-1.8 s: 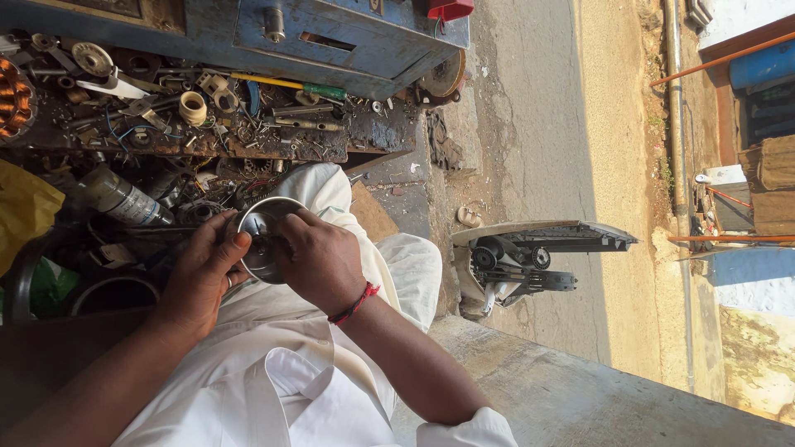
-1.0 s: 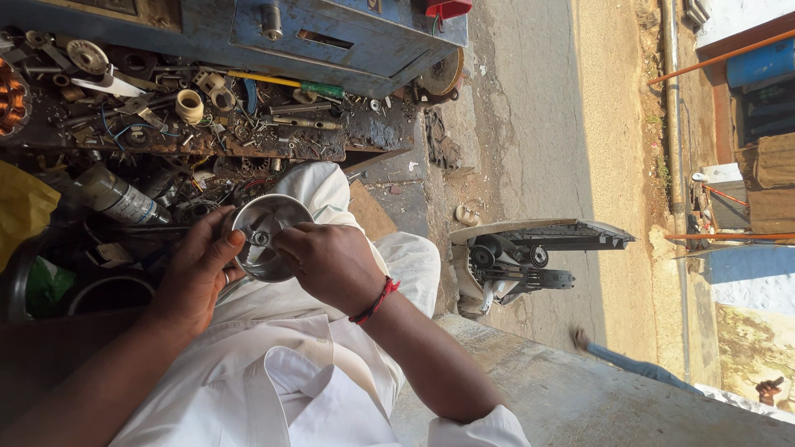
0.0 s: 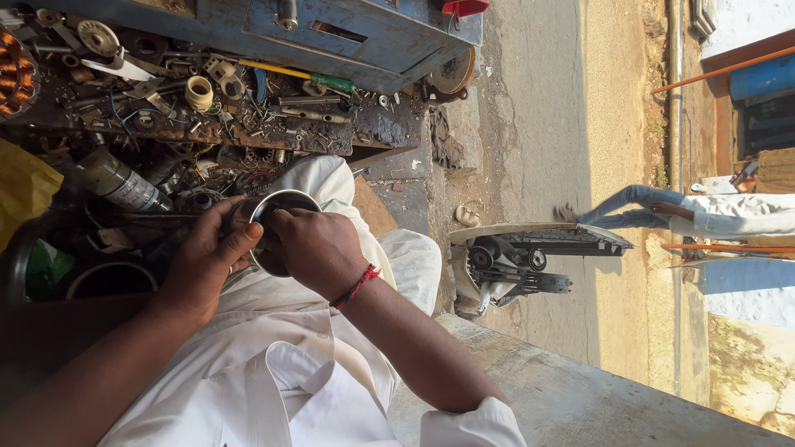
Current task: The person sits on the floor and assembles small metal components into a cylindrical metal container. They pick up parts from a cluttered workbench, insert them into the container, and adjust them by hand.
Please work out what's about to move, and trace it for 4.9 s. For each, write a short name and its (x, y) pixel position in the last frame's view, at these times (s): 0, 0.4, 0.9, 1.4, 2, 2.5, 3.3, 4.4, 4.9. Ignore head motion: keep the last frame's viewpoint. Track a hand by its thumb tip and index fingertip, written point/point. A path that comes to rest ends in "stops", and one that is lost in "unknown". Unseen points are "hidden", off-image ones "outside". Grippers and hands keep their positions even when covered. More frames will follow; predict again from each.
steel mixer jar: (281, 232) (282, 232) (281, 234) (270, 230) (231, 210) (146, 205) (119, 199) (100, 202) (112, 196)
multi-wing steel mixer blade: hidden hidden hidden (255, 242) (291, 171) (277, 81) (273, 85) (266, 86) (266, 86)
flat two-wing mixer blade: (150, 94) (150, 94) (150, 94) (150, 94) (150, 94) (150, 94) (150, 94) hidden (183, 114)
left hand: (250, 230)/(244, 204) (251, 228)/(247, 204) (249, 228)/(246, 203) (233, 221)/(248, 203) (187, 209)/(200, 191) (90, 209)/(112, 191) (60, 209)/(78, 193) (36, 213)/(57, 194) (47, 205)/(67, 185)
right hand: (281, 244)/(274, 226) (277, 246)/(279, 228) (273, 244)/(276, 226) (275, 245)/(279, 233) (297, 195)/(304, 180) (267, 82)/(281, 76) (258, 98)/(280, 64) (152, 120)/(134, 80) (172, 90)/(168, 76)

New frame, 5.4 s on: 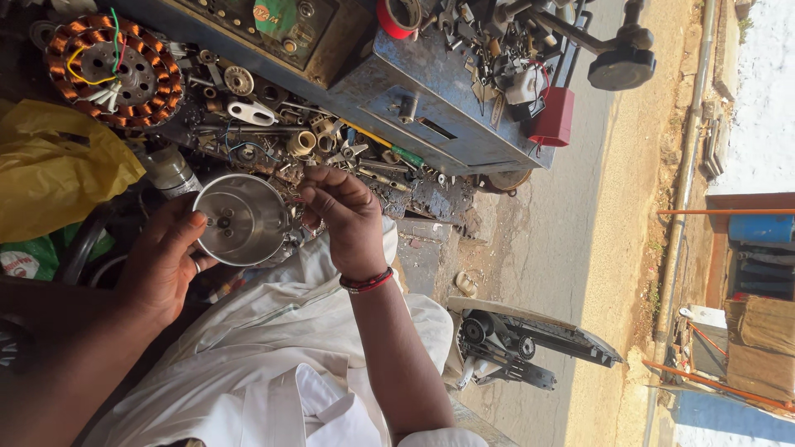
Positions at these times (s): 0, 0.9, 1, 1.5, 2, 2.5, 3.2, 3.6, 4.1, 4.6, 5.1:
steel mixer jar: (240, 220) (312, 206) (317, 209) (323, 233) (323, 238) (324, 238) (324, 239) (325, 244) (319, 247) (318, 251) (310, 249)
flat two-wing mixer blade: (296, 223) (311, 227) (312, 227) (320, 229) hidden hidden (313, 249) hidden hidden hidden hidden
left hand: (196, 218)/(206, 200) (281, 198)/(299, 191) (282, 200)/(297, 192) (298, 226)/(301, 207) (301, 231)/(302, 212) (301, 231)/(301, 214) (298, 231)/(300, 211) (296, 235)/(306, 218) (288, 236)/(301, 225) stops
right hand: (309, 193)/(308, 177) (326, 203)/(320, 193) (354, 191)/(347, 179) (342, 237)/(337, 223) (319, 246)/(314, 229) (319, 252)/(313, 240) (335, 259)/(316, 241) (322, 261)/(317, 249) (314, 266)/(313, 253) (313, 260)/(311, 254) (303, 255)/(306, 243)

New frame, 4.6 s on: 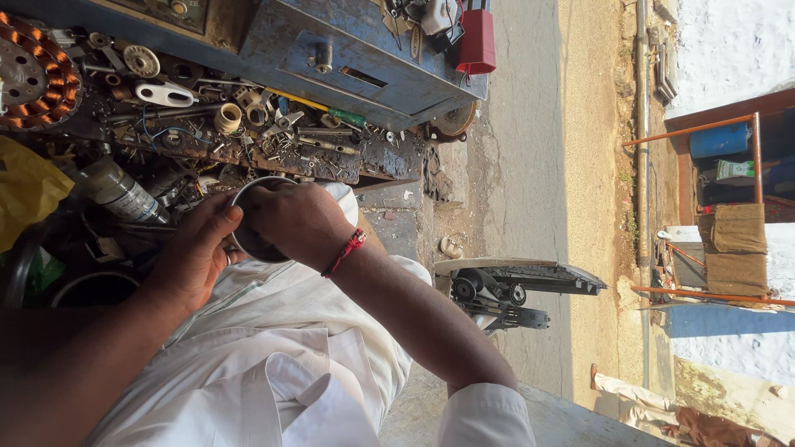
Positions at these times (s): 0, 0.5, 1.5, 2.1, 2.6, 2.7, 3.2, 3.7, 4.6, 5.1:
steel mixer jar: (267, 219) (260, 218) (282, 234) (289, 244) (290, 246) (291, 247) (290, 250) (292, 249) (289, 249) (261, 237)
flat two-wing mixer blade: hidden hidden (271, 230) (280, 237) (280, 238) (281, 241) (281, 244) (284, 244) (282, 243) (258, 234)
left hand: (230, 212)/(245, 200) (225, 211)/(242, 199) (245, 224)/(263, 202) (256, 235)/(263, 212) (255, 237)/(268, 215) (257, 239)/(269, 217) (256, 239)/(266, 220) (258, 240)/(272, 221) (255, 238)/(269, 218) (222, 227)/(241, 209)
right hand: (263, 227)/(259, 221) (252, 225)/(254, 213) (319, 226)/(316, 212) (321, 229)/(317, 219) (319, 230)/(317, 220) (319, 231)/(318, 220) (317, 231)/(316, 224) (318, 228)/(316, 221) (319, 228)/(316, 220) (405, 120)/(405, 106)

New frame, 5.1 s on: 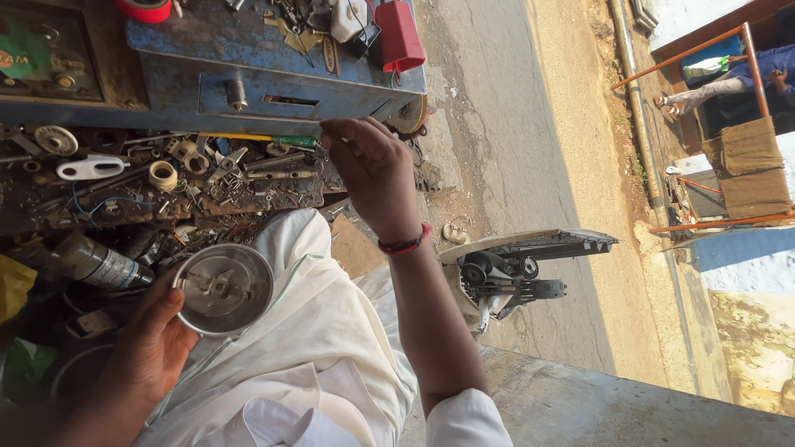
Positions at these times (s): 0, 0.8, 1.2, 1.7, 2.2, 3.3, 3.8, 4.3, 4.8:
steel mixer jar: (224, 289) (184, 288) (182, 291) (186, 294) (190, 295) (191, 294) (193, 289) (239, 289) (272, 294)
flat two-wing mixer blade: (220, 287) (182, 286) (179, 288) (182, 292) (187, 291) (186, 291) (182, 287) (224, 287) hidden
left hand: (175, 292)/(199, 264) (132, 296)/(156, 267) (128, 298)/(144, 269) (134, 299)/(160, 270) (135, 300)/(162, 269) (137, 299)/(160, 267) (136, 302)/(160, 269) (197, 295)/(200, 265) (246, 298)/(236, 269)
right hand: (330, 143)/(327, 128) (311, 40)/(304, 24) (249, 18)/outside outside (224, 21)/outside outside outside (296, 193)/(297, 185) (269, 305)/(266, 292)

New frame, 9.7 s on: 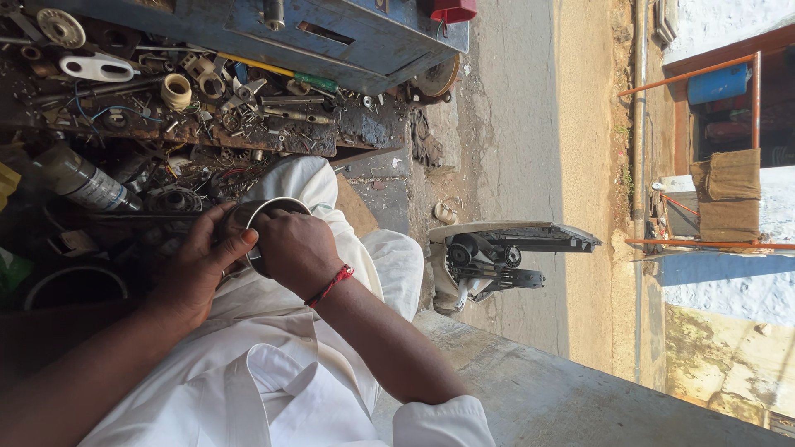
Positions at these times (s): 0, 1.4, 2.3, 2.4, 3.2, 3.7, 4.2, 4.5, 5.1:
steel mixer jar: (272, 237) (273, 236) (275, 238) (273, 237) (257, 224) (200, 211) (215, 210) stops
flat two-wing mixer blade: hidden hidden hidden hidden (317, 191) (362, 110) (356, 113) stops
small metal washer: hidden hidden hidden hidden hidden (180, 214) (196, 209) stops
left hand: (247, 237)/(238, 208) (248, 236)/(239, 205) (252, 237)/(242, 205) (252, 237)/(244, 206) (213, 223)/(222, 203) (151, 214)/(168, 196) (167, 209)/(187, 196) (171, 210)/(189, 196) (172, 209)/(195, 192)
right hand: (264, 249)/(259, 231) (263, 243)/(269, 232) (275, 238)/(268, 224) (275, 238)/(265, 230) (335, 191)/(334, 191) (365, 122)/(368, 131) (387, 117)/(382, 115) (380, 118)/(376, 111) (378, 121)/(377, 108)

